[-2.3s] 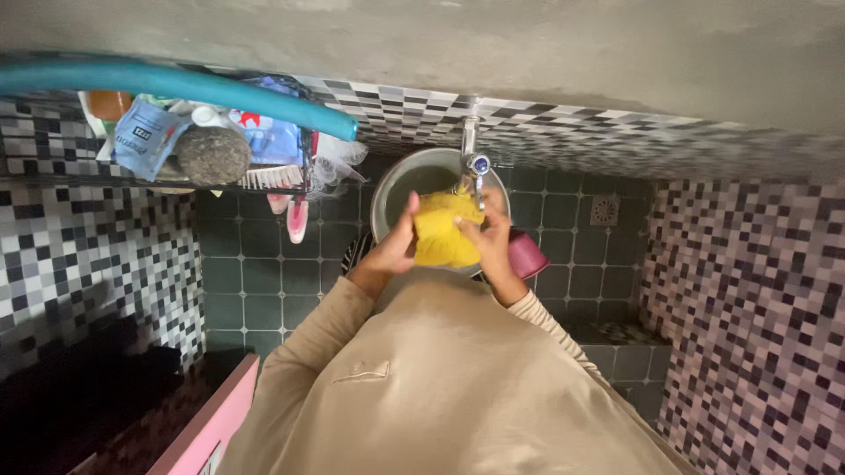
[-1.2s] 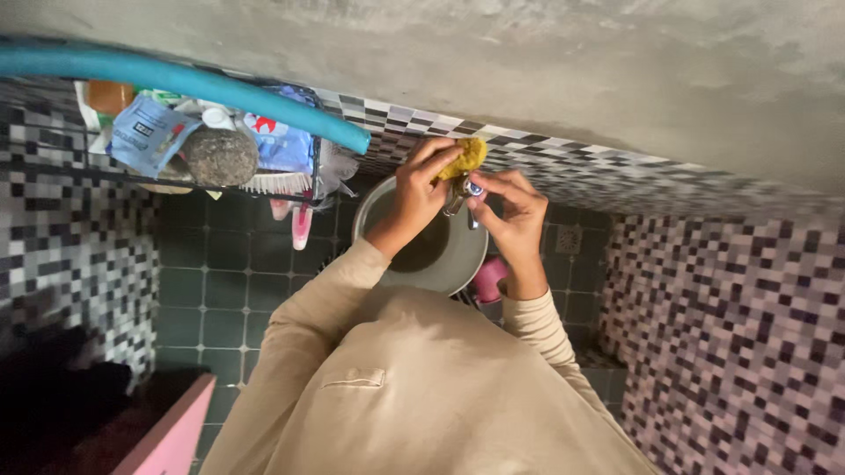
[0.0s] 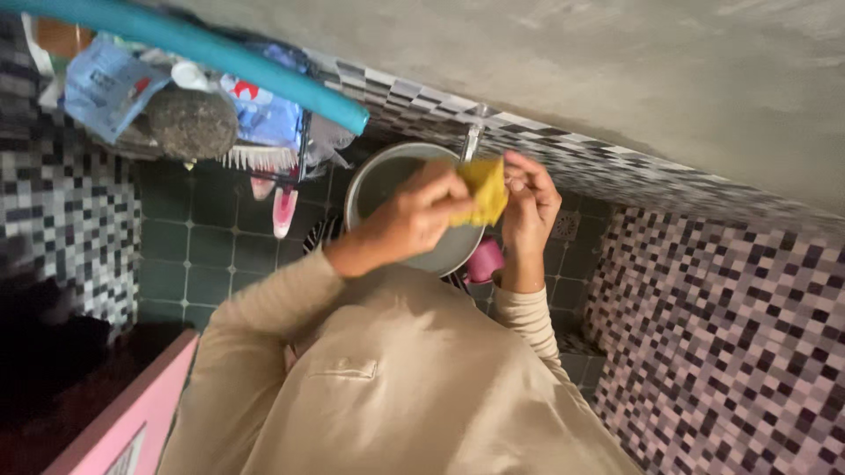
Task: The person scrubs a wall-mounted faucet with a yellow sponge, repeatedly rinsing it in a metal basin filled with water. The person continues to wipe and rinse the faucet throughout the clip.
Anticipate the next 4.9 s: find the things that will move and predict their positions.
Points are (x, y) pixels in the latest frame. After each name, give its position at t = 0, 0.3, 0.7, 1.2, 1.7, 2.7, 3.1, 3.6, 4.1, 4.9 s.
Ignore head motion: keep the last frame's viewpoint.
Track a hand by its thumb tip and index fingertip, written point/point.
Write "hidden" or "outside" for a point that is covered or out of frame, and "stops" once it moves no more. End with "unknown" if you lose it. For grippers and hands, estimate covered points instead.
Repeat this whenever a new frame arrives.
yellow sponge: (482, 191) (501, 170) (492, 256) (486, 205) (487, 200) (486, 207) (481, 168) (496, 165) (492, 175) (488, 201)
left hand: (456, 213)/(476, 204) (474, 194)/(495, 177) (477, 279)/(491, 251) (458, 200)/(486, 164) (461, 193)/(478, 171) (462, 206)/(469, 174) (469, 196)/(464, 167) (469, 195)/(473, 171) (431, 172)/(429, 173) (452, 193)/(455, 201)
right hand: (515, 180)/(512, 153) (512, 175)/(506, 161) (450, 287)/(521, 243) (488, 208)/(495, 189) (496, 197)/(503, 180) (489, 205)/(490, 191) (481, 181)/(484, 167) (503, 173)/(501, 159) (497, 176)/(497, 153) (483, 194)/(477, 188)

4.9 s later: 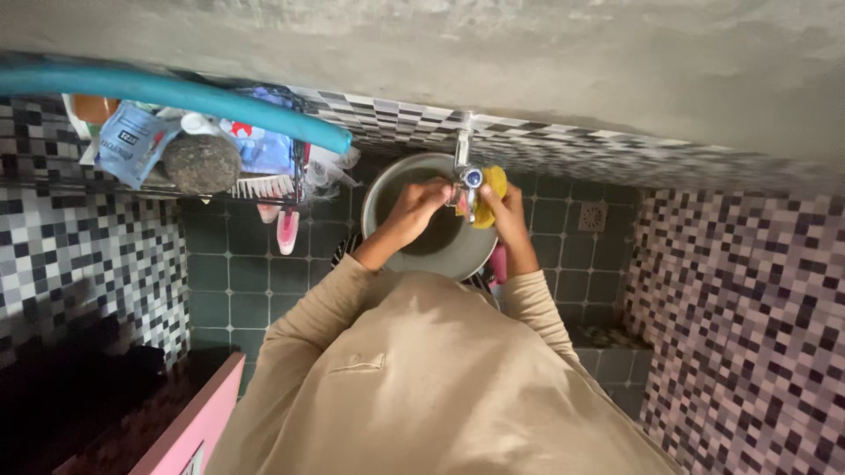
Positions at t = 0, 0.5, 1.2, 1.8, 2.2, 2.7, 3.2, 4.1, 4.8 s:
yellow sponge: (491, 193) (494, 203) (437, 192) (405, 186) (416, 197) (424, 192) (432, 187) (394, 273) (406, 270)
left hand: (450, 189)/(455, 196) (456, 215)/(454, 197) (387, 202)/(374, 169) (368, 200)/(374, 176) (365, 204)/(368, 180) (406, 184)/(420, 182) (407, 196)/(409, 183) (388, 174)/(402, 160) (388, 171)/(401, 155)
right hand: (485, 187)/(479, 182) (513, 190)/(493, 185) (365, 237)/(360, 231) (409, 190)/(405, 175) (421, 179)/(411, 178) (411, 189)/(409, 189) (440, 184)/(431, 176) (396, 282)/(387, 267) (413, 270)/(415, 267)

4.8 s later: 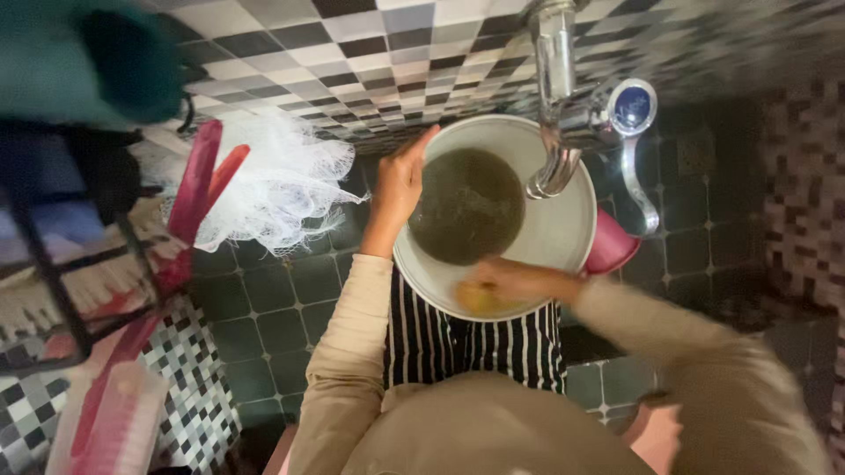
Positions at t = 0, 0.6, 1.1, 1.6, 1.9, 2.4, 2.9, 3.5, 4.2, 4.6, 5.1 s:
yellow sponge: (475, 296) (425, 167) (507, 124) (509, 139) (460, 134) (459, 147) (438, 175) (421, 196) (443, 161) (420, 244) (415, 250)
left hand: (417, 157)/(432, 124) (412, 155)/(423, 134) (432, 154)/(431, 134) (427, 148)/(428, 135) (417, 149)/(420, 144) (418, 141)/(420, 135) (419, 146)/(419, 144) (427, 149)/(423, 130) stops
right hand: (485, 293)/(488, 288) (434, 165)/(433, 154) (522, 143)/(515, 133) (530, 148)/(534, 138) (460, 145)/(472, 131) (467, 142)/(464, 124) (428, 180)/(429, 165) (421, 193)/(422, 178) (431, 148)/(424, 149) (397, 222)/(399, 197) (408, 248)/(411, 225)

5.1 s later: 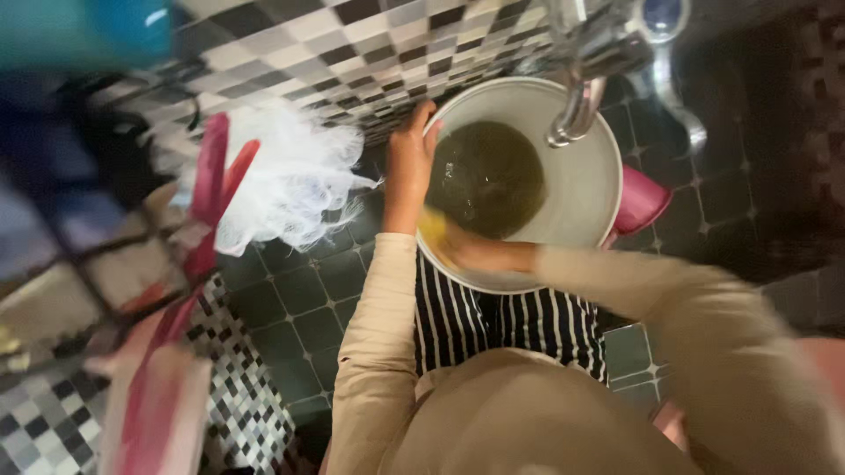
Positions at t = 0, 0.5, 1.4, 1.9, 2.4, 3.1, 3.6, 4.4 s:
yellow sponge: (434, 231) (541, 213) hidden hidden hidden hidden hidden hidden
left hand: (440, 124)/(432, 107) (430, 134)/(443, 96) (428, 130)/(440, 93) (427, 124)/(439, 85) (431, 117)/(444, 82) (571, 227)/(573, 221) (524, 205)/(518, 186) (516, 190)/(518, 195)
right hand: (427, 229)/(426, 206) (444, 201)/(446, 179) (496, 213)/(491, 197) (431, 150)/(437, 131) (435, 218)/(432, 201) (472, 156)/(482, 137) (469, 153)/(475, 134) (468, 148)/(472, 130)

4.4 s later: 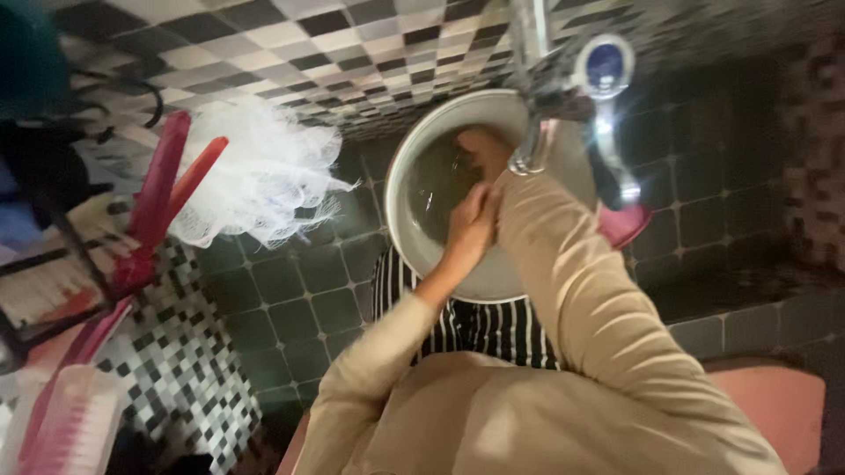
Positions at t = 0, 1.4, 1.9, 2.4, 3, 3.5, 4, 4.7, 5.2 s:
yellow sponge: hidden hidden hidden hidden hidden hidden (427, 213) (417, 196) (416, 244)
left hand: (495, 200)/(497, 204) (423, 137)/(444, 97) (420, 127)/(456, 90) (418, 124)/(452, 86) (420, 130)/(454, 96) (425, 129)/(460, 93) (425, 129)/(460, 97) (432, 123)/(460, 101) (430, 130)/(463, 102)
right hand: (453, 149)/(458, 130) (435, 214)/(439, 196) (446, 208)/(455, 192) (431, 136)/(450, 119) (471, 199)/(484, 185) (439, 139)/(458, 121) (412, 203)/(398, 192) (422, 172)/(415, 150) (413, 244)/(406, 221)

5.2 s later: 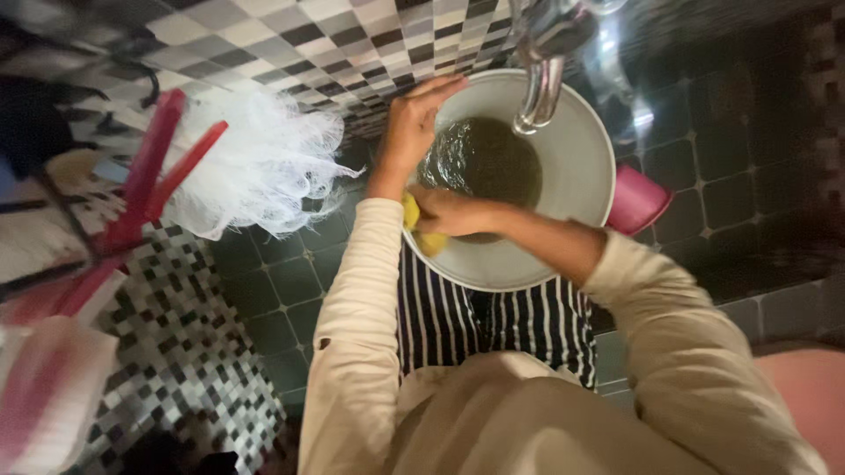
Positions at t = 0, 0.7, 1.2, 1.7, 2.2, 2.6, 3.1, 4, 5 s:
yellow sponge: (422, 228) (561, 138) (531, 205) (463, 112) (472, 113) (480, 97) (477, 98) (432, 204) (594, 136)
left hand: (434, 109)/(465, 79) (431, 100)/(454, 75) (394, 139)/(422, 94) (405, 147)/(424, 103) (407, 145)/(424, 103) (405, 140)/(424, 95) (406, 136)/(428, 89) (410, 130)/(428, 92) (457, 120)/(443, 76)
right hand: (419, 227)/(412, 205) (576, 138)/(565, 127) (521, 198)/(521, 185) (466, 109)/(463, 105) (477, 96)/(466, 95) (494, 91)/(484, 92) (462, 94)/(457, 95) (416, 176)/(412, 182) (594, 147)/(581, 97)

